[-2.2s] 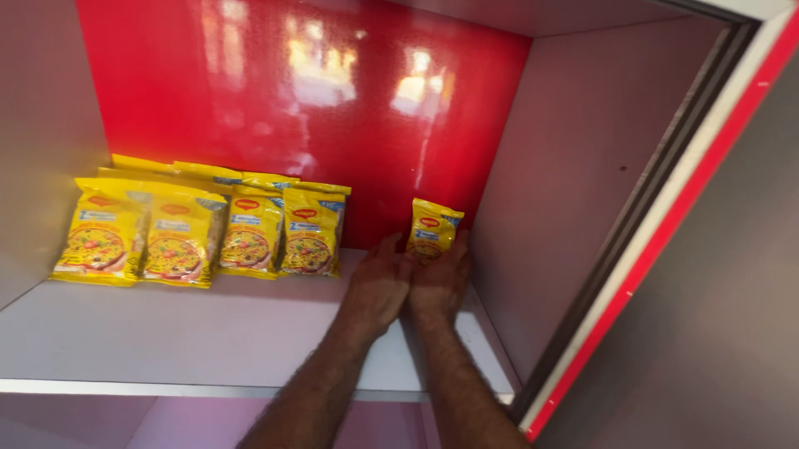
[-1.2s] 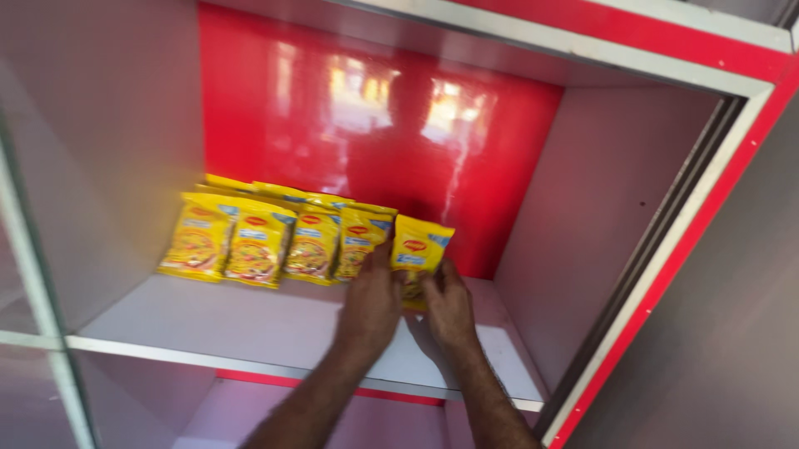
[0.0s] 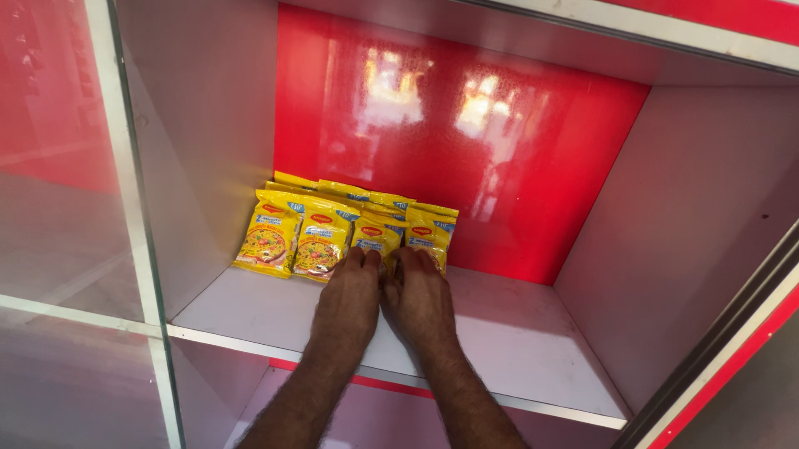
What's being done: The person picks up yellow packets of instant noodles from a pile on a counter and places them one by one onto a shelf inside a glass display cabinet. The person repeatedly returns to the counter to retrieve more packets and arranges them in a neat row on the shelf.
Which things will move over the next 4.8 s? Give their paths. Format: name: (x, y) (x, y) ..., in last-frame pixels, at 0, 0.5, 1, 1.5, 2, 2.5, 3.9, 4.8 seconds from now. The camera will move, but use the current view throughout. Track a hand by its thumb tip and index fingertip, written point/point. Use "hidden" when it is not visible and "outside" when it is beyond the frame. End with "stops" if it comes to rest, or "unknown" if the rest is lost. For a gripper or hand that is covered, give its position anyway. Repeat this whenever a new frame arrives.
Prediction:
yellow instant noodle packet: (375, 248) (371, 256) (369, 258) (381, 266) (364, 255) (371, 254) (368, 251) (371, 261)
left hand: (367, 286)/(371, 264) (371, 287)/(374, 275) (380, 288)/(378, 284) (383, 300)/(378, 292) (368, 315)/(360, 296) (370, 308)/(360, 294) (364, 310)/(369, 298) (367, 308)/(356, 275)
right hand: (386, 283)/(397, 257) (386, 290)/(395, 289) (391, 309)/(396, 301) (393, 313)/(397, 293) (377, 317)/(375, 291) (381, 308)/(383, 287) (373, 270)/(396, 256) (384, 269)/(390, 274)

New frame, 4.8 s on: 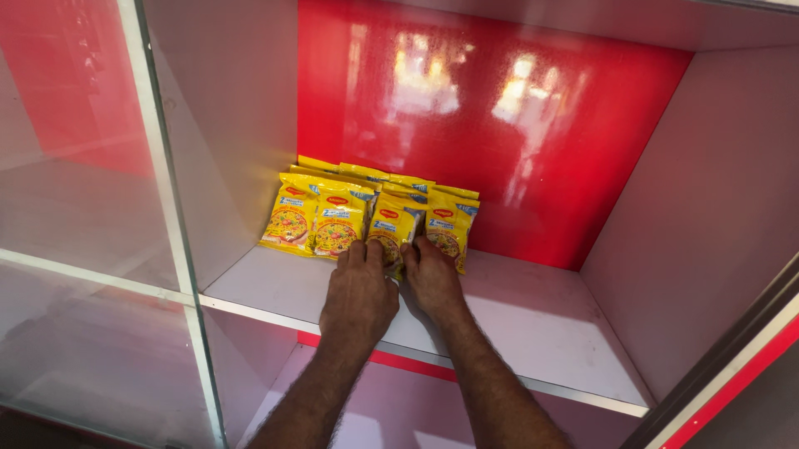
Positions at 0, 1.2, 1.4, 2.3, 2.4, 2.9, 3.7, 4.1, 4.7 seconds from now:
yellow instant noodle packet: (391, 237) (389, 232) (389, 228) (391, 233) (391, 234) (382, 225) (394, 228) (386, 221) (392, 226)
left hand: (386, 282)/(375, 251) (388, 274)/(373, 248) (390, 275)/(380, 262) (388, 270)/(373, 257) (388, 274)/(373, 257) (375, 264)/(361, 242) (379, 263)/(373, 237) (377, 269)/(372, 239) (382, 270)/(374, 248)
right hand: (404, 246)/(411, 251) (401, 260)/(418, 225) (399, 257)/(410, 238) (389, 263)/(416, 237) (389, 263)/(412, 236) (398, 257)/(402, 243) (402, 258)/(416, 246) (402, 256)/(407, 249) (392, 261)/(404, 259)

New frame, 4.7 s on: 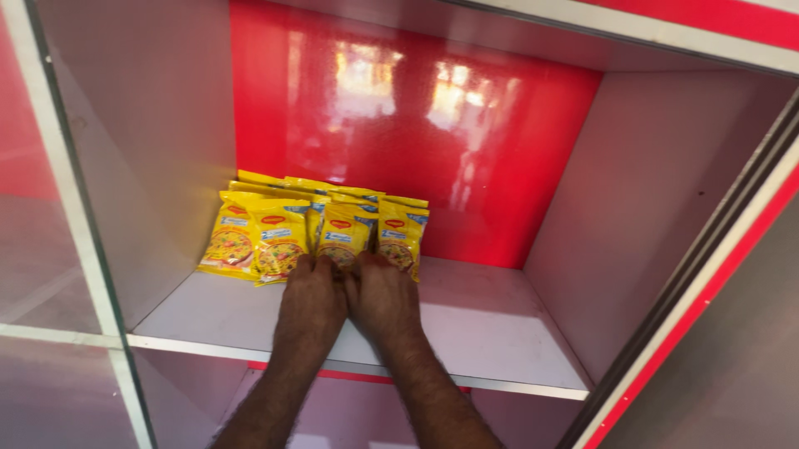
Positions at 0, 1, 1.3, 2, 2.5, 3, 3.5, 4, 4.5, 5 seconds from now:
yellow instant noodle packet: (280, 241) (280, 241) (280, 241) (280, 241) (290, 239) (299, 236) (299, 239) (287, 244) (305, 250) (305, 250)
left hand: (337, 284)/(327, 262) (340, 288)/(326, 274) (335, 292)/(326, 277) (320, 358)/(304, 315) (290, 281)/(251, 243) (282, 283)/(265, 233) (288, 285)/(268, 237) (287, 303)/(276, 280) outside/(133, 406) unknown
right hand: (347, 274)/(359, 272) (345, 297)/(355, 263) (349, 300)/(356, 295) (338, 330)/(348, 320) (299, 308)/(322, 248) (281, 294)/(323, 243) (286, 296)/(310, 259) (280, 303)/(298, 286) outside/(167, 408) unknown

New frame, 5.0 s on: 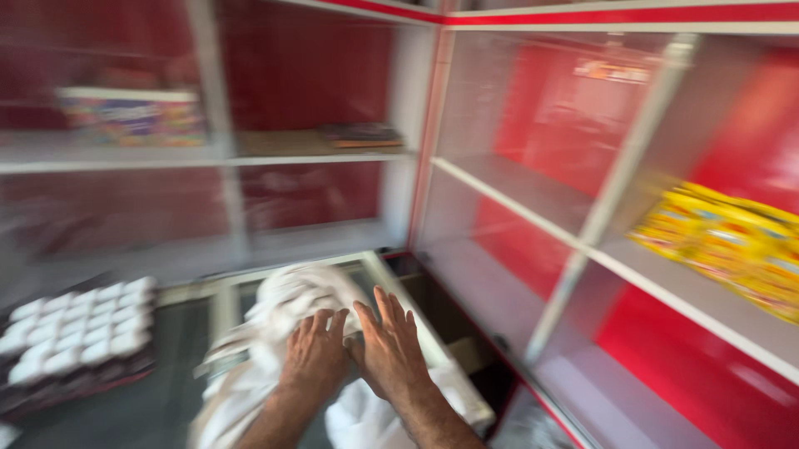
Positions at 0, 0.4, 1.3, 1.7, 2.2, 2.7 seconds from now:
left hand: (347, 347)/(343, 309) outside/(33, 443) unknown
right hand: (353, 346)/(360, 302) outside/(63, 417) unknown

